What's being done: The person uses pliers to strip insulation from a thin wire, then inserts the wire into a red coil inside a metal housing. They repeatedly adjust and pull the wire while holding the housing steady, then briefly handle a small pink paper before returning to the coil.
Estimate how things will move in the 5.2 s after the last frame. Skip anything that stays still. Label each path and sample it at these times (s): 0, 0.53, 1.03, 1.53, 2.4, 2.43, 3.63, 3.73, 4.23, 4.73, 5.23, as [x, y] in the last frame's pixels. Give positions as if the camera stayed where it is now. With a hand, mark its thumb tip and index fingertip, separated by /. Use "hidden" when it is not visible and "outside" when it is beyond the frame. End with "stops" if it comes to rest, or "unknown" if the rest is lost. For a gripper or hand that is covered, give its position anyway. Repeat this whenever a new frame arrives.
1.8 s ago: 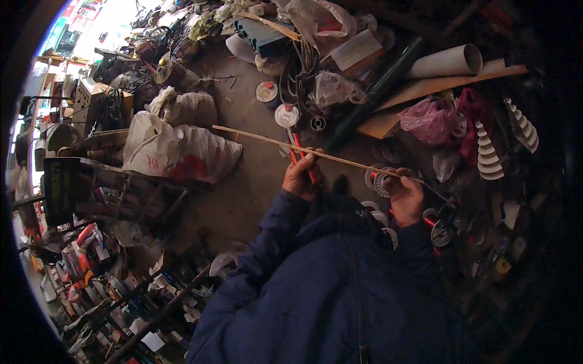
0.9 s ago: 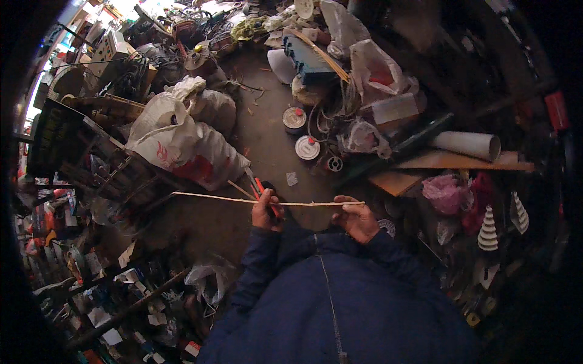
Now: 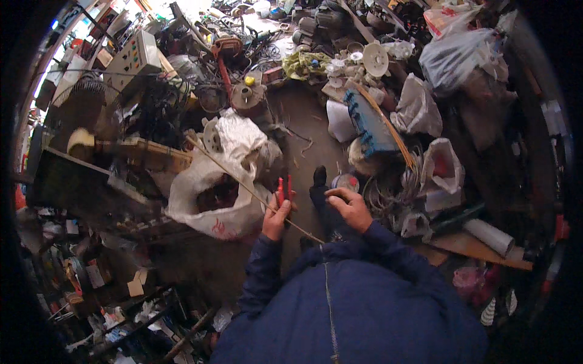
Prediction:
orange utility knife: [281, 192] [317, 50] [350, 48] [377, 66] [311, 13] [311, 12] [273, 18] [272, 23] [270, 28] outside outside
long thin bamboo strip: [253, 193] [260, 61] [218, 64] [225, 65] [214, 29] [214, 26] [248, 4] [246, 3] [244, 4] outside outside
short tan bamboo stick: hidden hidden hidden hidden hidden hidden [249, 4] [249, 4] [249, 3] outside outside
short pale bamboo stick: hidden hidden hidden hidden hidden hidden [270, 23] [270, 23] [261, 8] outside outside
left hand: [287, 201]/[291, 191] [275, 53]/[287, 58] [224, 60]/[228, 68] [235, 70]/[241, 79] [227, 29]/[232, 31] [226, 26]/[231, 28] [253, 4]/[255, 3] [252, 3]/[255, 2] [252, 2]/[254, 1] outside outside
right hand: [331, 198]/[327, 193] [323, 46]/[316, 48] [346, 39]/[348, 42] [368, 65]/[369, 68] [306, 14]/[310, 16] [305, 13]/[309, 14] [272, 17]/[275, 18] [271, 22]/[274, 23] [268, 28]/[271, 28] outside outside

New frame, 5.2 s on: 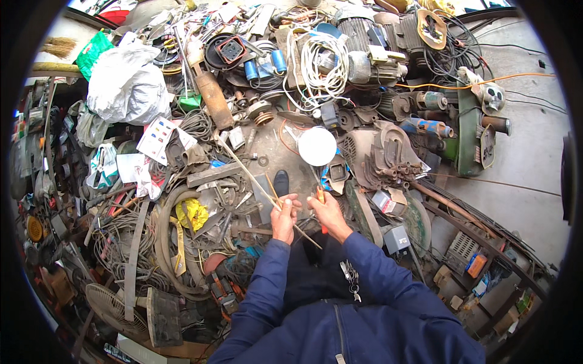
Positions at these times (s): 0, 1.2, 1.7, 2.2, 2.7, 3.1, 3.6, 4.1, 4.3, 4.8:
orange utility knife: [322, 200] [282, 179] [268, 153] [270, 142] [266, 136] [262, 133] [260, 125] [257, 121] [259, 122] [254, 127]
long thin bamboo strip: [269, 196] [268, 183] [252, 156] [256, 144] [253, 142] [252, 138] [247, 133] stops
short tan bamboo stick: [272, 188] [262, 176] [251, 152] [254, 141] [252, 140] [248, 137] [243, 133] [239, 129] hidden hidden
short pale bamboo stick: [305, 218] [265, 174] [253, 147] [255, 136] [251, 133] [248, 130] [243, 127] hidden hidden hidden
wide bamboo slat: hidden hidden hidden hidden hidden hidden [286, 110] [285, 113] [283, 116] [285, 126]
rusty rotor shaft with pulley: [260, 112] [260, 112] [260, 112] [260, 112] [260, 113] [255, 111] [250, 106] stops
left hand: [288, 199]/[295, 197] [277, 176]/[285, 175] [262, 150]/[269, 146] [261, 137]/[264, 134] [260, 133]/[265, 129] [255, 129]/[260, 126] [250, 124]/[257, 120] [246, 124]/[255, 120] [250, 123]/[257, 119] [245, 125]/[251, 123]
right hand: [308, 199]/[312, 200] [294, 140]/[300, 134] [282, 114]/[284, 101] [286, 108]/[288, 103] [281, 104]/[281, 100] [284, 113]/[287, 102] [294, 114]/[290, 105] [294, 111]/[293, 106] [290, 117]/[292, 108] [302, 129]/[309, 125]

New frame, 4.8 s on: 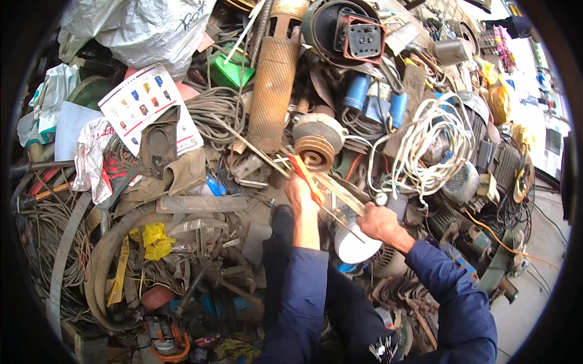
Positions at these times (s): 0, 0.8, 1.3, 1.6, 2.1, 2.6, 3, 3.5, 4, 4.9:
orange utility knife: [305, 177] [181, 321] [166, 336] [157, 331] [130, 297] [131, 250] [197, 31] outside hidden hidden
long thin bamboo strip: [285, 174] [147, 304] [135, 318] [125, 314] [85, 251] [66, 110] outside outside hidden hidden
wide bamboo slat: [342, 194] [328, 214] hidden [534, 279] [423, 289] [428, 288] [454, 271] [506, 257] [551, 92] [495, 0]
rusty rotor shaft with pulley: [316, 140] [328, 165] [328, 165] [328, 165] [328, 165] hidden hidden hidden hidden hidden
left hand: [295, 167]/[302, 165] [163, 303]/[177, 297] [148, 326]/[156, 316] [137, 324]/[147, 311] [104, 288]/[114, 274] [87, 221]/[107, 209] outside/[167, 27] outside unknown
right hand: [362, 215]/[372, 214] [369, 290]/[374, 280] outside [463, 360]/outside [414, 323]/[411, 320] [416, 322]/[410, 323] [435, 310]/[431, 310] [518, 300]/[515, 299] unknown

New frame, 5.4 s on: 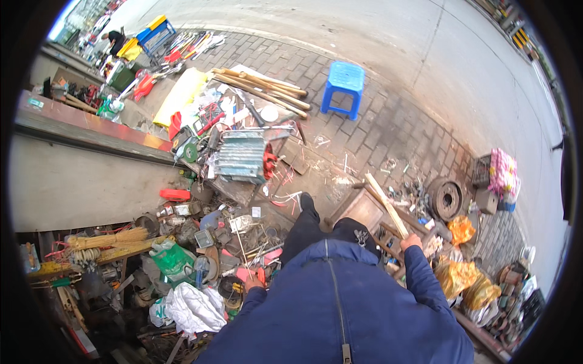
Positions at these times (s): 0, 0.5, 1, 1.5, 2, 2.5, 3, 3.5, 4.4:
orange utility knife: [260, 276] [261, 268] [286, 262] [276, 254] [273, 241] [282, 211] [287, 213] [292, 204] [305, 179]
long thin bamboo strip: [244, 255] [229, 263] [249, 266] [249, 270] [265, 266] [271, 227] [276, 222] [283, 212] [295, 202]
short tan bamboo stick: hidden hidden hidden hidden [261, 260] [267, 226] [272, 217] [278, 211] [295, 199]
wide bamboo slat: [387, 206] [368, 152] [333, 166] [322, 182] [299, 191] [301, 181] [295, 189] [286, 183] [289, 184]
left hand: [252, 274]/[252, 277] [248, 265]/[254, 266] [269, 263]/[274, 263] [262, 259]/[268, 256] [261, 248]/[260, 244] [270, 215]/[269, 207] [277, 212]/[280, 208] [283, 205]/[286, 201] [300, 194]/[300, 189]
right hand: [404, 240]/[409, 238] [397, 164]/[401, 158] [358, 157]/[359, 153] [321, 187]/[325, 183] [319, 193]/[322, 189] [319, 187]/[320, 180] [321, 203]/[321, 195] [296, 190]/[300, 191] [309, 184]/[310, 183]

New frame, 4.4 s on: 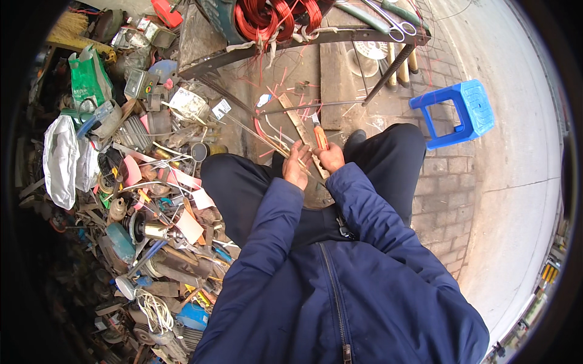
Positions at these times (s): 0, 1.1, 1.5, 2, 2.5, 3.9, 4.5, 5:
orange utility knife: [321, 137] [320, 141] [320, 141] [327, 142] [318, 146] [415, 160] [414, 166] [459, 150]
long thin bamboo strip: [275, 148] [278, 142] [279, 143] [289, 140] [295, 144] hidden hidden hidden
short tan bamboo stick: [281, 146] [295, 150] [299, 144] [291, 139] [283, 132] [393, 134] [420, 140] [411, 159]
left hand: [292, 146]/[299, 141] [298, 141]/[312, 133] [296, 145]/[311, 144] [296, 157]/[296, 161] [288, 135]/[292, 136] [375, 153]/[386, 138] [402, 154]/[411, 145] [391, 174]/[402, 161]
right hand: [316, 148]/[320, 149] [309, 157]/[308, 153] [309, 154]/[308, 155] [313, 151]/[312, 153] [309, 153]/[306, 156] [410, 167]/[418, 142] [413, 173]/[418, 152] [453, 154]/[455, 140]

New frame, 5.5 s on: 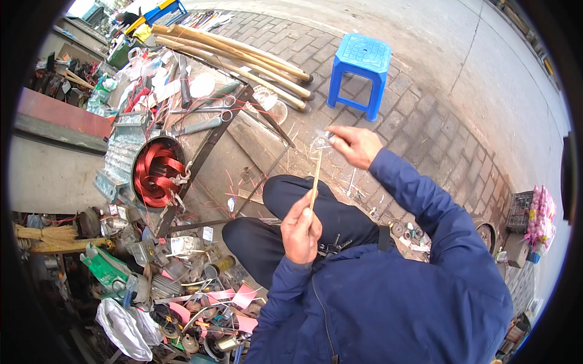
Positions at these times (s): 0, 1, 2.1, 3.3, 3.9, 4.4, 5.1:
orange utility knife: [331, 137] [316, 172] [307, 182] [322, 144] [317, 151] [298, 183] [297, 175]
short tan bamboo stick: [316, 179] [301, 180] [298, 159] [305, 181] [300, 185] [288, 173] [289, 181]
left hand: [304, 205]/[309, 187] [297, 206]/[300, 188] [289, 192]/[294, 176] [289, 214]/[295, 195] [293, 200]/[303, 178] [284, 195]/[286, 173] [286, 204]/[288, 182]
right hand: [329, 147]/[325, 134] [323, 175]/[314, 163] [311, 187]/[310, 174] [315, 148]/[317, 142] [297, 154]/[303, 158] [304, 187]/[302, 176] [303, 182]/[299, 171]

